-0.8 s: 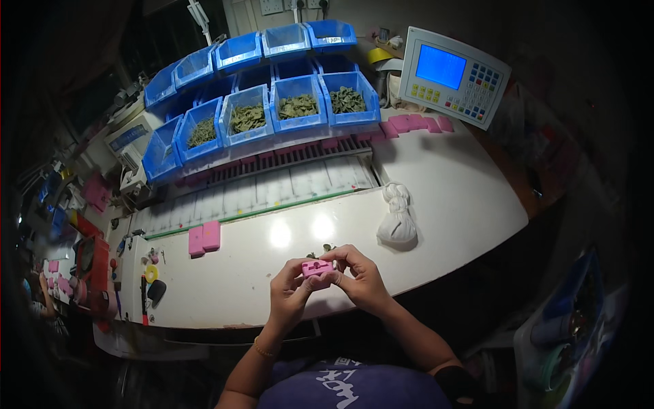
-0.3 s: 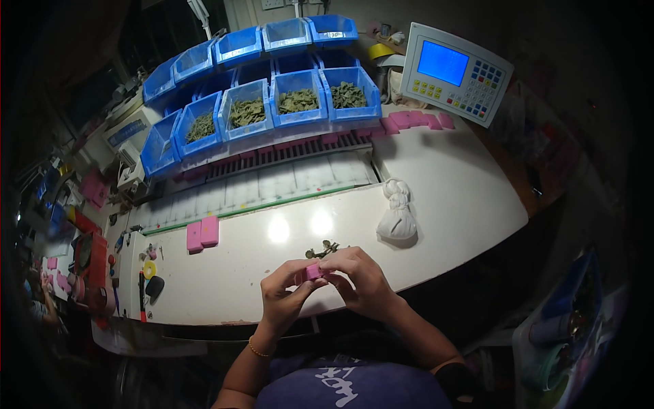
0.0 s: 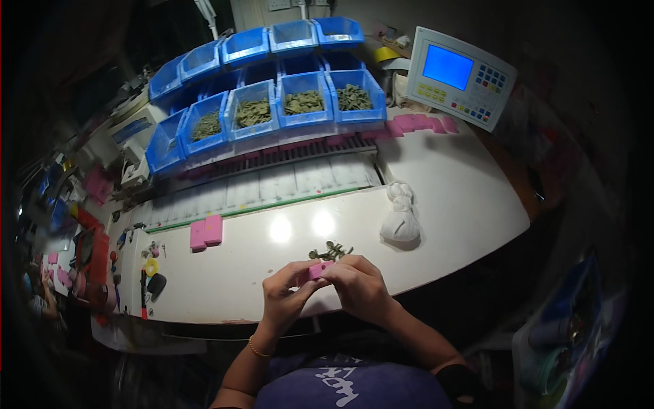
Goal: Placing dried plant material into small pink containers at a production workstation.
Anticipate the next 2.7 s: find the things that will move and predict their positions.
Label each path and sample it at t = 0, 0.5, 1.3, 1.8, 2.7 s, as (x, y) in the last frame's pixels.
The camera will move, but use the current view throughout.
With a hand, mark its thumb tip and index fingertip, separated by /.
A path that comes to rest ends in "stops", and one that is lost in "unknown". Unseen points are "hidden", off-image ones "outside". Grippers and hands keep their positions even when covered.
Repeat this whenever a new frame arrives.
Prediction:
small pink block container: (320, 270) (225, 263) (208, 188) stops
small pink block container: (214, 230) (214, 230) (216, 225) (252, 248) (279, 291)
left hand: (320, 279)/(316, 262) (267, 281)/(255, 259) (223, 225)/(203, 208) (259, 263)/(248, 244) (291, 301)/(284, 280)
right hand: (331, 276)/(327, 269) (372, 268)/(373, 261) (363, 277)/(361, 269) (350, 276)/(351, 268) (285, 299)/(278, 276)

